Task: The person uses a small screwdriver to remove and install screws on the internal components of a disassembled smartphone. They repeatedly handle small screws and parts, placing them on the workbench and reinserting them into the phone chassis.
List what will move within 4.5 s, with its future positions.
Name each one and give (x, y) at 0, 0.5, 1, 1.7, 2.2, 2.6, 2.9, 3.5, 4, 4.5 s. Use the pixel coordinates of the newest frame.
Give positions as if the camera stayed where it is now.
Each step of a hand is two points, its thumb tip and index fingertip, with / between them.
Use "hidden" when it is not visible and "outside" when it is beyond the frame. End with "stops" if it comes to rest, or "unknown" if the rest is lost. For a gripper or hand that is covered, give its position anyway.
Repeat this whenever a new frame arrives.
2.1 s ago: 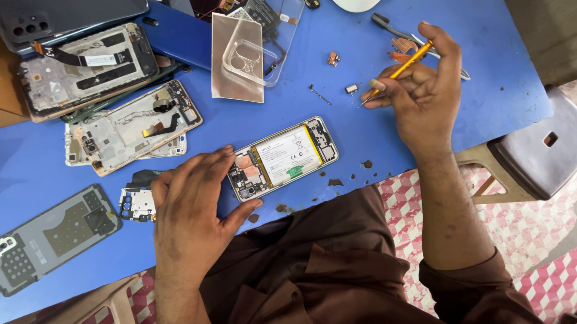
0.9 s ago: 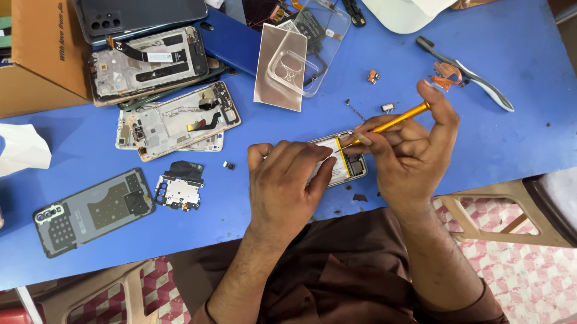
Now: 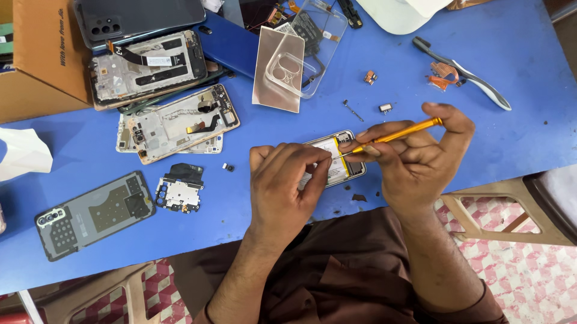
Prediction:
gold precision screwdriver: (395, 136) (402, 148) (404, 150) stops
left hand: (331, 162)/(326, 159) (333, 166)/(331, 166) (334, 168)/(332, 168) (336, 169)/(331, 169) (342, 172)/(332, 170) (343, 173)/(334, 168) (339, 175)/(331, 164) (334, 170)/(328, 171) stops
right hand: (381, 138)/(423, 114) (392, 148)/(436, 129) (392, 151)/(436, 131) (390, 152)/(439, 136) (389, 152)/(437, 134) stops

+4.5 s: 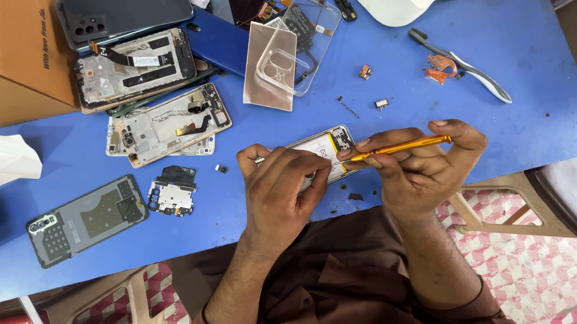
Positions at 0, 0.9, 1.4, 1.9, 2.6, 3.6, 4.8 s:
gold precision screwdriver: (397, 148) (394, 151) (394, 148) (424, 108) (381, 109) (401, 118) (297, 149)
left hand: (328, 167)/(322, 168) (329, 166)/(321, 165) (339, 175)/(324, 152) (276, 186)/(254, 166) (285, 207)/(248, 147) (284, 207)/(252, 145) (278, 211)/(243, 145)
right hand: (382, 151)/(432, 127) (378, 152)/(427, 132) (378, 152)/(432, 126) (405, 108)/(471, 74) (365, 119)/(408, 73) (378, 131)/(446, 90) (295, 159)/(301, 122)

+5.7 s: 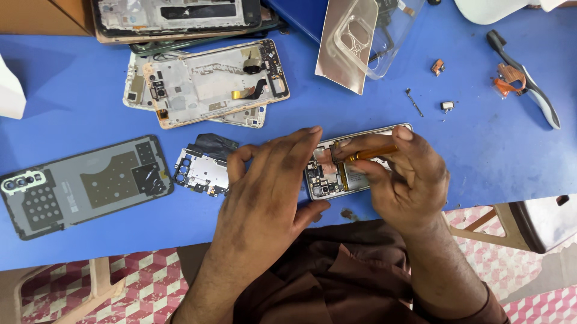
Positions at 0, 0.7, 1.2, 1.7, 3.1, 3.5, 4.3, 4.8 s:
left hand: (329, 213)/(314, 133) (327, 217)/(320, 143) (329, 216)/(320, 144) (330, 220)/(316, 136) stops
right hand: (360, 156)/(394, 125) (351, 160)/(389, 119) (344, 165)/(362, 126) (340, 165)/(384, 124) (344, 166)/(379, 130) (336, 166)/(374, 124) (342, 165)/(374, 125) (349, 162)/(387, 118)

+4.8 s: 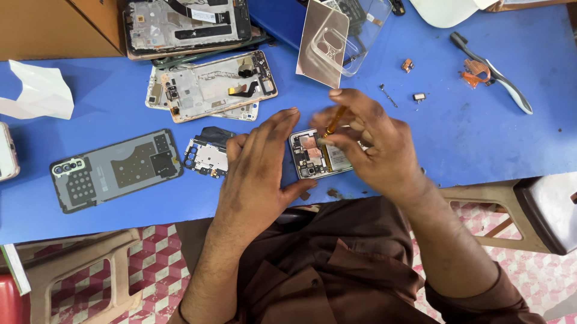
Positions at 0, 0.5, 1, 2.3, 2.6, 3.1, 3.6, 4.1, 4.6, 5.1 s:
gold precision screwdriver: (334, 121) (332, 127) (324, 134) (329, 134) (450, 98) (482, 84) (477, 81) (490, 88) (424, 116) (422, 118)
left hand: (316, 190)/(294, 114) (315, 189)/(294, 114) (316, 189)/(295, 114) (317, 189)/(293, 113) (313, 188)/(294, 113) (307, 188)/(298, 111) (308, 188)/(300, 116) (318, 176)/(306, 115) (364, 148)/(363, 129) (363, 147)/(357, 138)
right hand: (324, 136)/(343, 91) (326, 134)/(335, 99) (326, 132)/(320, 108) (327, 132)/(333, 107) (424, 105)/(495, 72) (465, 86)/(526, 56) (455, 87)/(509, 57) (465, 90)/(528, 62) (399, 118)/(464, 90) (393, 121)/(459, 93)

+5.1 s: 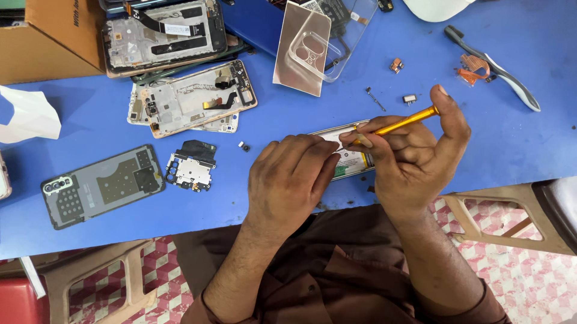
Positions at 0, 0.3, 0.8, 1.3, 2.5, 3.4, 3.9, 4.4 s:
gold precision screwdriver: (397, 125) (399, 126) (399, 128) (402, 135) (415, 151) (417, 152) (423, 151) (422, 149)
left hand: (338, 157)/(330, 149) (333, 157)/(329, 151) (343, 163)/(325, 154) (336, 160)/(328, 156) (335, 165)/(335, 157) (341, 162)/(339, 152) (347, 165)/(341, 151) (344, 163)/(340, 156)
right hand: (369, 129)/(433, 99) (373, 128)/(436, 99) (373, 131)/(438, 101) (376, 138)/(445, 109) (395, 155)/(460, 136) (388, 156)/(466, 129) (402, 152)/(470, 139) (406, 152)/(471, 135)

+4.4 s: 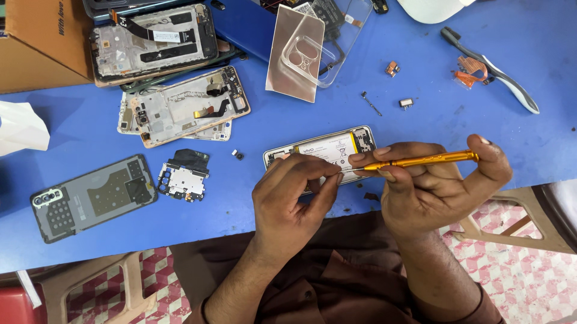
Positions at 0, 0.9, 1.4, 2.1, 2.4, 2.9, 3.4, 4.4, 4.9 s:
gold precision screwdriver: (417, 161) (454, 133) (426, 115) (301, 138) (292, 142) (283, 145) (270, 161) (272, 158) (282, 155)
left hand: (338, 174)/(333, 168) (327, 179)/(308, 157) (241, 190)/(232, 179) (275, 208)/(245, 147) (274, 207)/(245, 147) (275, 207)/(244, 147) (274, 208)/(241, 146) stops
right hand: (401, 164)/(467, 146) (441, 130)/(512, 115) (401, 123)/(482, 82) (287, 152)/(312, 107) (281, 152)/(297, 108) (274, 157)/(277, 109) (275, 167)/(263, 134) (265, 169)/(266, 130) (269, 163)/(278, 136)

